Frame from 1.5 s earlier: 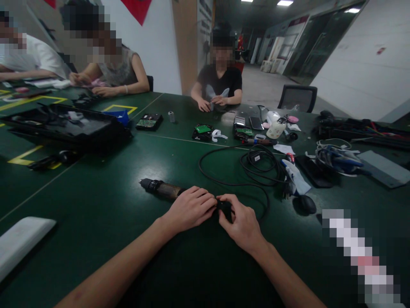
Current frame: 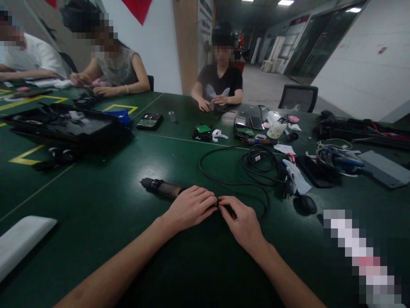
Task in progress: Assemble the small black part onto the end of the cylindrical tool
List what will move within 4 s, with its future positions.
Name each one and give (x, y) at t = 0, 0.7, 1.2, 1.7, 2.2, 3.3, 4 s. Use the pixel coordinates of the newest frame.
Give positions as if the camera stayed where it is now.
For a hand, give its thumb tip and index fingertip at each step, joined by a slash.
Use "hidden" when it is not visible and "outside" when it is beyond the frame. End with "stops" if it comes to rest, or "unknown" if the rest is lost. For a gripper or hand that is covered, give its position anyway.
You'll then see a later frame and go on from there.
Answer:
left hand: (217, 209)/(216, 203) (212, 210)/(220, 205) (213, 209)/(222, 201) (211, 211)/(225, 201) (214, 208)/(218, 201) stops

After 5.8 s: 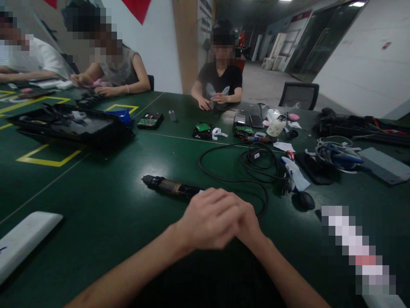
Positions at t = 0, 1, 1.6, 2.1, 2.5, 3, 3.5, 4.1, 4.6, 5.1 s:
left hand: (240, 224)/(245, 217) (214, 205)/(215, 199) stops

